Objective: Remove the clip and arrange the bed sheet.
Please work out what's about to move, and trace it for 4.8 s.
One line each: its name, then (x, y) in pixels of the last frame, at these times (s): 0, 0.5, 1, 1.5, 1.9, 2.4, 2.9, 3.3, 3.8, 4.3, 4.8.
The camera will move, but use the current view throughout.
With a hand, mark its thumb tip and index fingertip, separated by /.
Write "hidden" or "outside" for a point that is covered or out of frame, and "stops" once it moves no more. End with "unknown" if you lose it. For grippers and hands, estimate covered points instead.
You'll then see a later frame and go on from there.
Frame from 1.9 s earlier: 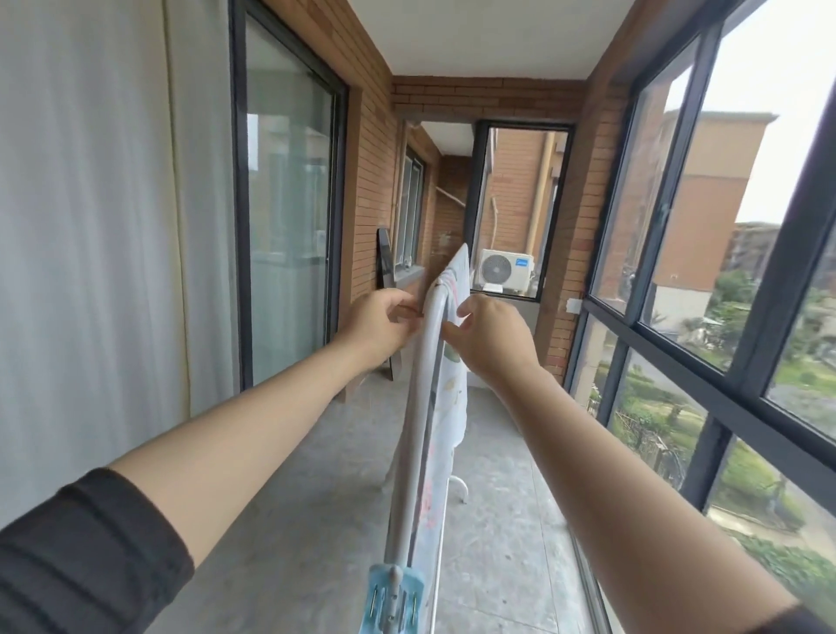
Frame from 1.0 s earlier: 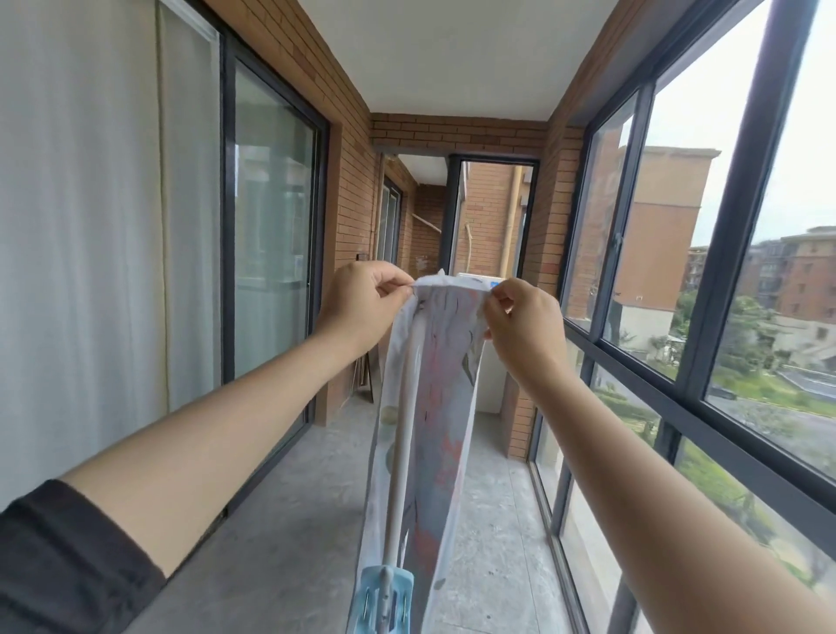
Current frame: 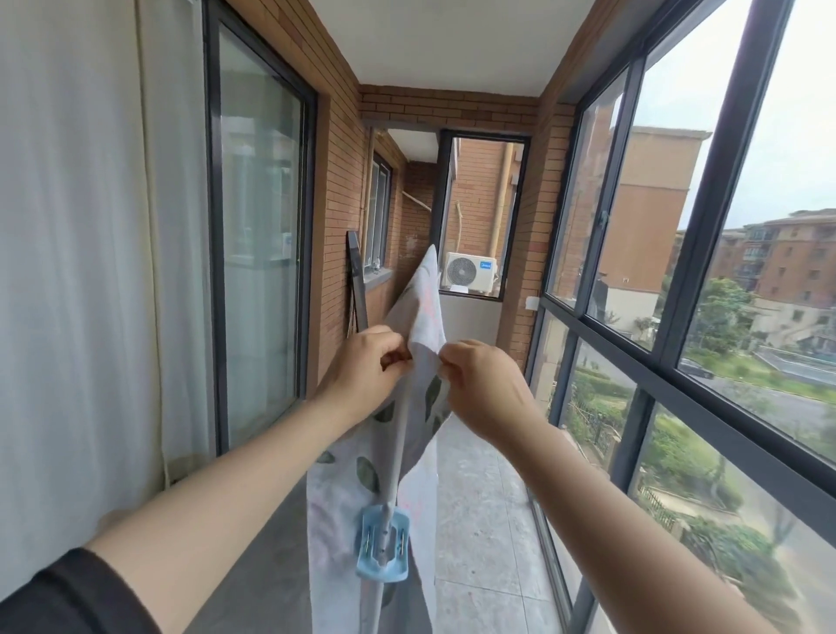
floral bed sheet: (405, 438) (375, 476) (385, 453) (386, 478) (387, 462) (393, 448) (393, 448) (395, 478) (391, 486) (406, 500) (411, 511)
left hand: (406, 362)/(403, 369) (366, 403)/(378, 404) (350, 498)/(355, 504) (339, 549)/(344, 550) (348, 569)/(329, 546) outside outside outside outside outside outside
right hand: (455, 370)/(458, 382) (450, 446)/(416, 434) (440, 537)/(412, 522) (427, 574)/(417, 576) (426, 569)/(429, 568) outside outside outside outside outside outside

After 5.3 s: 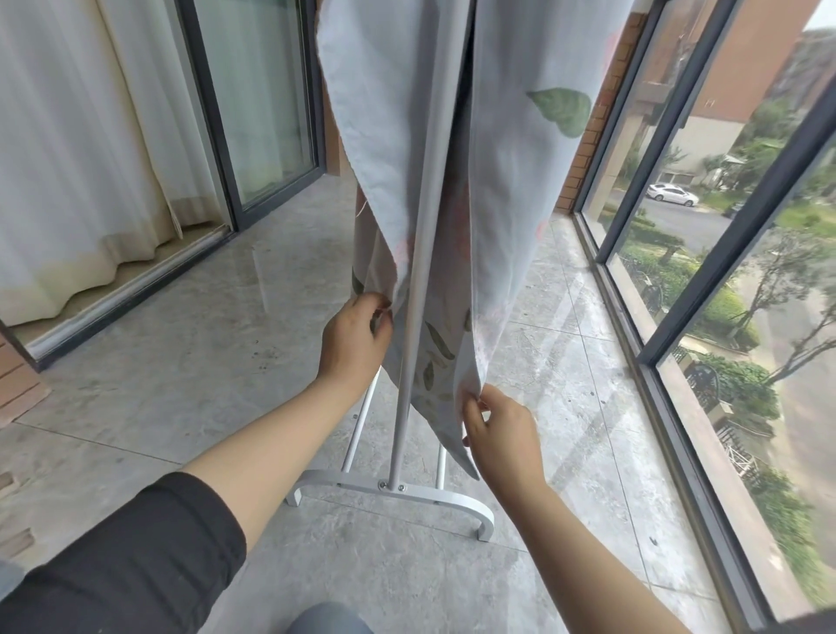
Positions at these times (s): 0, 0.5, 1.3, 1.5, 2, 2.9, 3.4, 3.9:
floral bed sheet: (464, 196) (477, 195) (471, 220) (466, 216) (461, 254) (456, 269) (446, 304) (448, 314)
left hand: (384, 315)/(383, 315) (375, 388)/(375, 395) (395, 404)/(391, 408) (386, 406)/(386, 401) (383, 440)/(372, 438) (385, 457)/(385, 458) (362, 496)/(372, 495) (376, 555)/(378, 558)
right hand: (469, 389)/(472, 419) (461, 404)/(462, 424) (428, 448)/(436, 426) (441, 421)/(452, 405) (463, 438)/(456, 446) (428, 475)/(433, 487) (431, 516)/(442, 542) (436, 562)/(442, 570)

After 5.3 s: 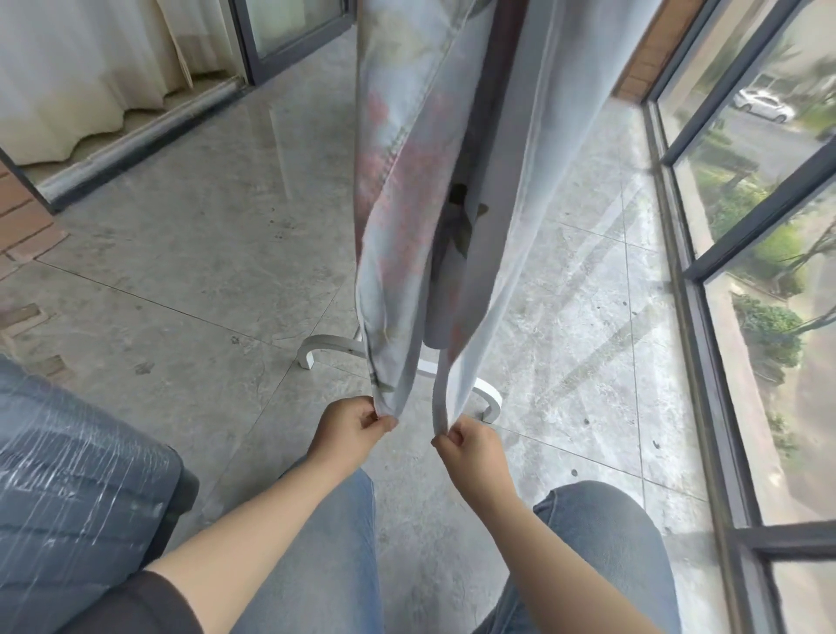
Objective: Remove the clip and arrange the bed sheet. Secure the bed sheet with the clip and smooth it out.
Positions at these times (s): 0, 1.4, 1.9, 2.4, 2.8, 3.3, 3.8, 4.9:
floral bed sheet: (470, 177) outside outside outside outside outside outside hidden
left hand: (395, 422)/(391, 425) (426, 118)/(422, 106) (407, 144)/(405, 131) outside unknown
right hand: (443, 441)/(461, 449) (584, 21)/(592, 29) (481, 105)/(483, 108) outside unknown

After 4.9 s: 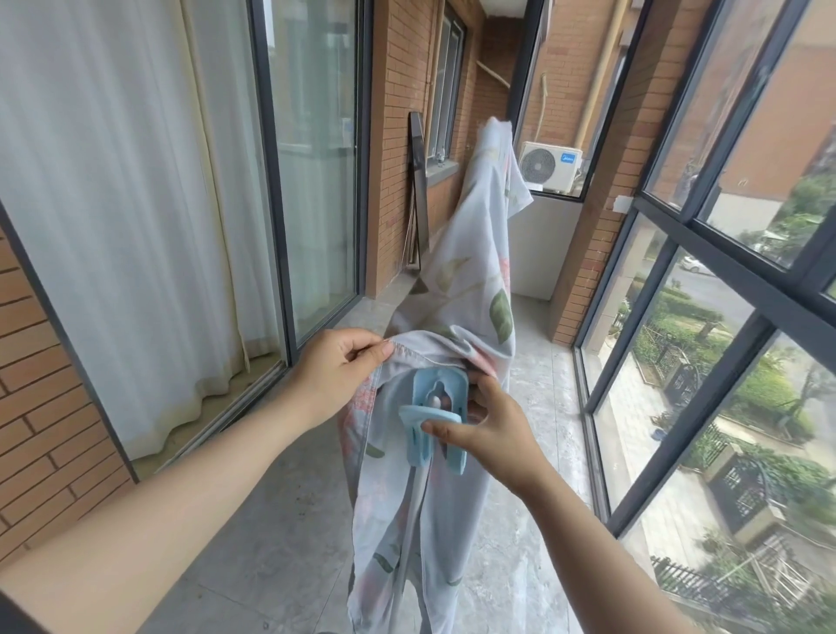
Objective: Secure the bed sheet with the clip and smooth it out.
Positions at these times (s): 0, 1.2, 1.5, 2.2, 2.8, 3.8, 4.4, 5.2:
floral bed sheet: (451, 333) (459, 342) (452, 348) (424, 362) (465, 284) (503, 270) (523, 283) (547, 304)
large light blue plastic clip: (438, 416) (509, 459) (503, 467) (527, 237) (574, 117) (514, 70) (522, 49) (532, 111)
left hand: (392, 343)/(395, 359) (385, 481)/(376, 499) (377, 494)/(365, 508) (397, 237)/(405, 233) (474, 113)/(499, 107) (483, 125)/(500, 127) stops
right hand: (422, 427)/(446, 376) (526, 488)/(525, 443) (522, 495)/(522, 449) (528, 156)/(548, 157) (556, 16)/(596, 45) outside/(489, 3) outside (440, 41)/(519, 31)

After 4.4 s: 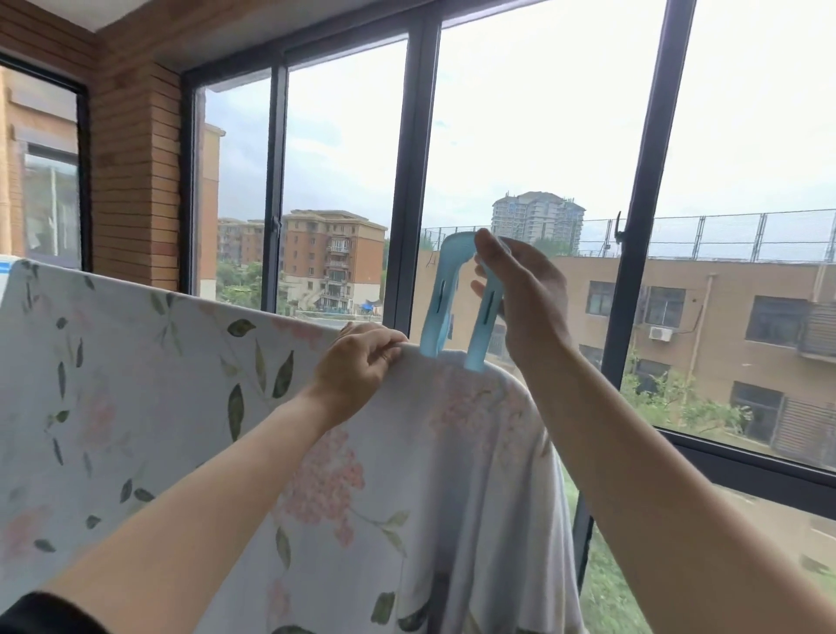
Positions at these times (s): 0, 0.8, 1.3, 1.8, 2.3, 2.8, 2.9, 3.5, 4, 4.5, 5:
floral bed sheet: (313, 464) (317, 466) (289, 486) stops
large light blue plastic clip: (465, 290) (449, 329) (457, 325) (474, 327) (474, 327) (474, 327) hidden hidden hidden hidden hidden
left hand: (397, 345)/(407, 342) (396, 343)/(406, 341) (377, 336)/(384, 322) (316, 438)/(332, 419) (125, 572)/(147, 554) outside outside outside outside outside outside
right hand: (473, 234)/(479, 246) (436, 290)/(463, 277) (443, 295)/(483, 257) (400, 391)/(425, 359) (175, 537)/(222, 491) outside outside outside outside outside outside

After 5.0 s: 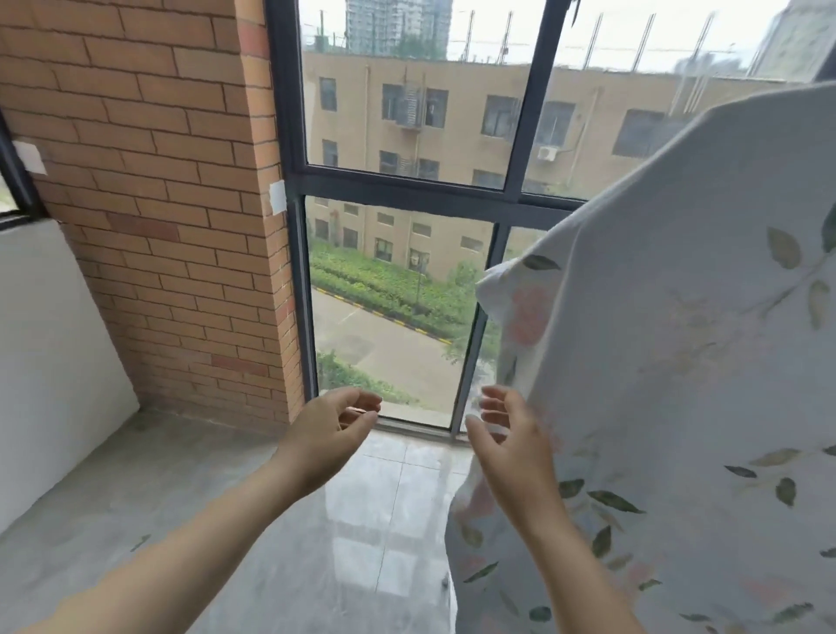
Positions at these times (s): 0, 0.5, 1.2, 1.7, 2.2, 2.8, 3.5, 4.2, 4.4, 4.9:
floral bed sheet: (673, 379) (673, 379) (673, 379) (670, 492) (662, 503) (628, 502) (614, 555) (568, 576) (565, 585) (574, 585)
left hand: (376, 412)/(384, 403) (401, 327)/(409, 321) (425, 366)/(440, 359) (458, 423)/(495, 407) (473, 436)/(465, 434) (449, 442)/(439, 439) (450, 472)/(448, 475) (432, 511)/(426, 511) (429, 517)/(423, 513) (426, 531)/(426, 526)
right hand: (470, 414)/(478, 390) (469, 344)/(485, 327) (445, 419)/(459, 415) (447, 488)/(455, 505) (450, 510)/(444, 513) (455, 484)/(464, 505) (468, 577)/(448, 580) (422, 557)/(404, 572) (420, 558)/(410, 578) (433, 586)/(431, 595)

